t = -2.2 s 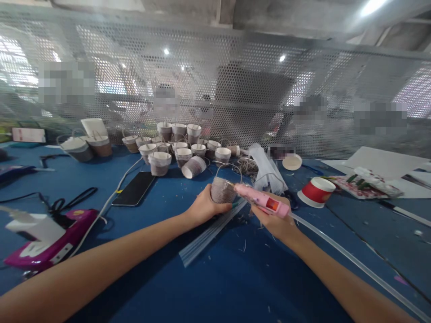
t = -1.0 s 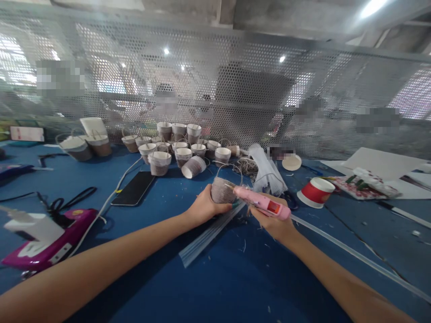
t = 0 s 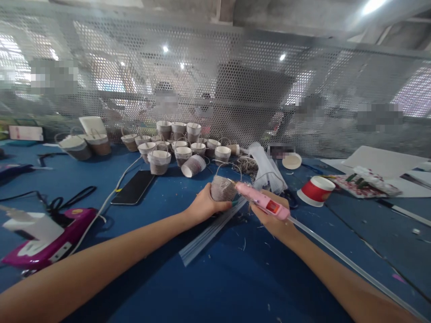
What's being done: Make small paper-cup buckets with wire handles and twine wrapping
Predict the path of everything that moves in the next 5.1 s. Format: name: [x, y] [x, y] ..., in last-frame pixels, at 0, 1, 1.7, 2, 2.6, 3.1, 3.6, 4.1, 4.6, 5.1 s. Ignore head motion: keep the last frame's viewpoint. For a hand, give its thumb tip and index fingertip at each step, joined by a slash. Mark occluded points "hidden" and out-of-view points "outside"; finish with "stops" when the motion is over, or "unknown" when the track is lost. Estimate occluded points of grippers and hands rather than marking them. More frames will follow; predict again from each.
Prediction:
twine-wrapped paper-cup bucket: [222, 189] [222, 189] [222, 188] [221, 187] [219, 184] [203, 173] [205, 174] [205, 173] [213, 180] [214, 184]
pink hot glue gun: [263, 200] [255, 202] [276, 189] [275, 193] [274, 187] [370, 202] [364, 224] [365, 233] stops
sheer white ribbon strip: [212, 231] [212, 231] [212, 231] [212, 231] [212, 231] [212, 231] [212, 231] [204, 217] [234, 165] [253, 196]
right hand: [252, 201]/[254, 208] [247, 202]/[250, 207] [265, 188]/[265, 195] [259, 191]/[256, 194] [267, 187]/[272, 197] [367, 207]/[376, 220] [326, 201]/[348, 206] [192, 235]/[197, 212] [240, 176]/[261, 174] [227, 198]/[240, 197]

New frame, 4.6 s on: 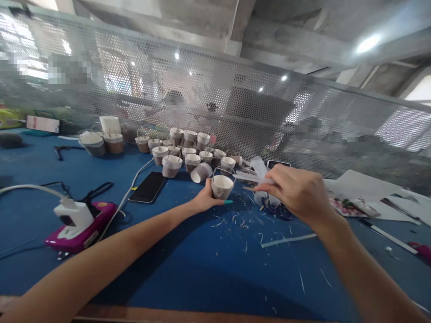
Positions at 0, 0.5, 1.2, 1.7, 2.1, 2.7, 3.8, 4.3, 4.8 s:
sheer white ribbon strip: [261, 182] [262, 204] [261, 205] [258, 210] [256, 213] [256, 208] stops
left hand: [228, 203]/[219, 183] [223, 210]/[207, 177] [214, 193]/[220, 182] [217, 203]/[222, 197] [213, 198]/[218, 198] [216, 199]/[219, 198] [222, 207]/[225, 186] [218, 194]/[224, 188] [218, 193]/[225, 190]
right hand: [254, 188]/[269, 188] [236, 205]/[245, 205] [233, 197]/[238, 202] [234, 205]/[237, 208] [226, 216]/[236, 209] [230, 204]/[239, 211] [230, 199]/[237, 202] [230, 200]/[237, 203] [231, 201]/[236, 208]

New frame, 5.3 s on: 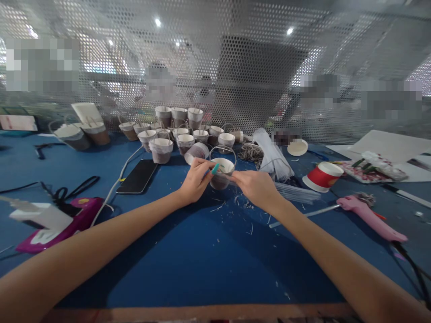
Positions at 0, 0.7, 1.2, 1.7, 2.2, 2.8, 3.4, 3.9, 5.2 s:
twine-wrapped paper-cup bucket: [221, 174] [221, 174] [222, 174] [223, 176] [223, 175] [223, 189] [225, 190] [228, 191] [227, 184]
sheer white ribbon strip: [255, 186] [255, 183] [255, 182] [256, 180] [256, 181] [237, 185] [234, 182] [237, 183] [234, 178]
left hand: [214, 171]/[220, 169] [216, 169]/[220, 167] [214, 168]/[218, 167] [223, 184]/[206, 149] [223, 175]/[221, 160] [216, 170]/[222, 162] [210, 170]/[226, 165] [219, 178]/[224, 163] [226, 194]/[236, 181]
right hand: [231, 178]/[235, 182] [231, 177]/[236, 184] [231, 176]/[236, 181] [236, 176]/[237, 183] [234, 177]/[237, 184] [239, 188]/[247, 190] [236, 184]/[244, 193] [241, 181]/[246, 194] [242, 182]/[245, 192]

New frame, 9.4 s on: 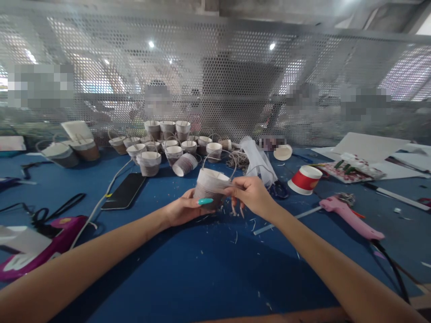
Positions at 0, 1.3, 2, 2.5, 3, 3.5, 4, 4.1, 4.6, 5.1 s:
twine-wrapped paper-cup bucket: [211, 190] [211, 189] [209, 186] [207, 185] [207, 189] [206, 196] [207, 204] [205, 202] [203, 197] [220, 184]
sheer white ribbon strip: [215, 184] [216, 181] [215, 178] [214, 177] [213, 180] [211, 185] [210, 193] [208, 191] [206, 186] [218, 180]
left hand: [203, 205]/[216, 190] [208, 200]/[217, 188] [199, 196]/[214, 186] [197, 195]/[215, 187] [193, 198]/[219, 192] [188, 200]/[221, 201] [189, 206]/[223, 209] [189, 204]/[222, 209] [186, 186]/[216, 212] [199, 185]/[216, 190]
right hand: [222, 189]/[234, 200] [222, 186]/[234, 194] [229, 179]/[233, 190] [234, 174]/[236, 189] [235, 173]/[236, 191] [231, 178]/[235, 194] [224, 182]/[227, 198] [222, 181]/[223, 196] [224, 186]/[207, 184] [231, 176]/[227, 171]

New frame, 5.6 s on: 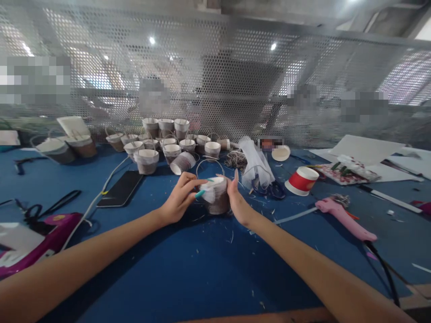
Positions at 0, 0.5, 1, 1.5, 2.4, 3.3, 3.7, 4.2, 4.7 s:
twine-wrapped paper-cup bucket: [217, 196] [214, 197] [207, 200] [207, 200] [207, 201] [208, 200] [208, 202] [213, 200] [216, 199]
sheer white ribbon strip: [211, 190] [205, 196] [207, 190] [208, 191] [212, 188] [208, 190] [208, 191] [213, 189] [216, 189]
left hand: [200, 194]/[209, 182] [196, 194]/[208, 184] [196, 190]/[206, 175] [198, 190]/[212, 182] [204, 193]/[214, 180] [209, 196]/[215, 181] [210, 193]/[215, 179] [214, 190]/[218, 187] [202, 188]/[221, 187]
right hand: [234, 178]/[214, 172] [216, 188]/[218, 169] [210, 194]/[211, 171] [205, 196]/[215, 171] [201, 192]/[210, 172] [212, 184]/[208, 181] [212, 187]/[210, 178] [216, 188]/[215, 175] [219, 183]/[217, 175]

